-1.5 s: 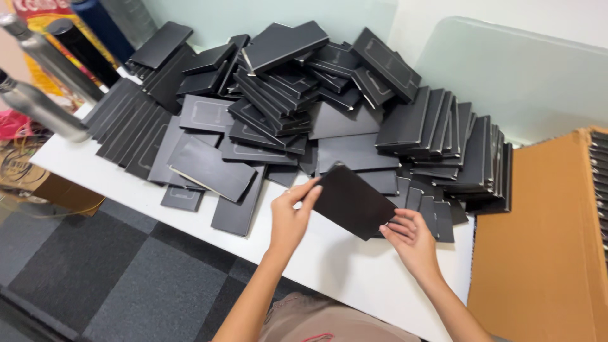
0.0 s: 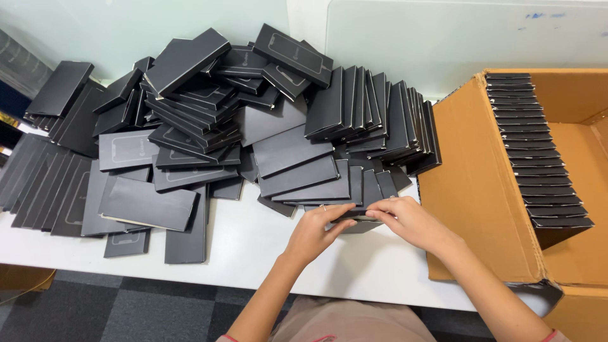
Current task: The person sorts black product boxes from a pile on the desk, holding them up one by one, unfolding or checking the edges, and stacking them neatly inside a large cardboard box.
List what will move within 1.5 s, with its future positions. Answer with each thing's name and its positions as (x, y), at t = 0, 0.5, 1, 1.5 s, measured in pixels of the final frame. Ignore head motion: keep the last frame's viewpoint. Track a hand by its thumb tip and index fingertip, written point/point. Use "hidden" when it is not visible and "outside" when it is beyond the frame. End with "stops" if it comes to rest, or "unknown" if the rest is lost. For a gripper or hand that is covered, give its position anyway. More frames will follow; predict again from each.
left hand: (354, 224)/(353, 206) (346, 208)/(345, 209) (344, 202)/(345, 202) (340, 215)/(348, 204)
right hand: (372, 215)/(369, 212) (369, 217)/(366, 194) stops

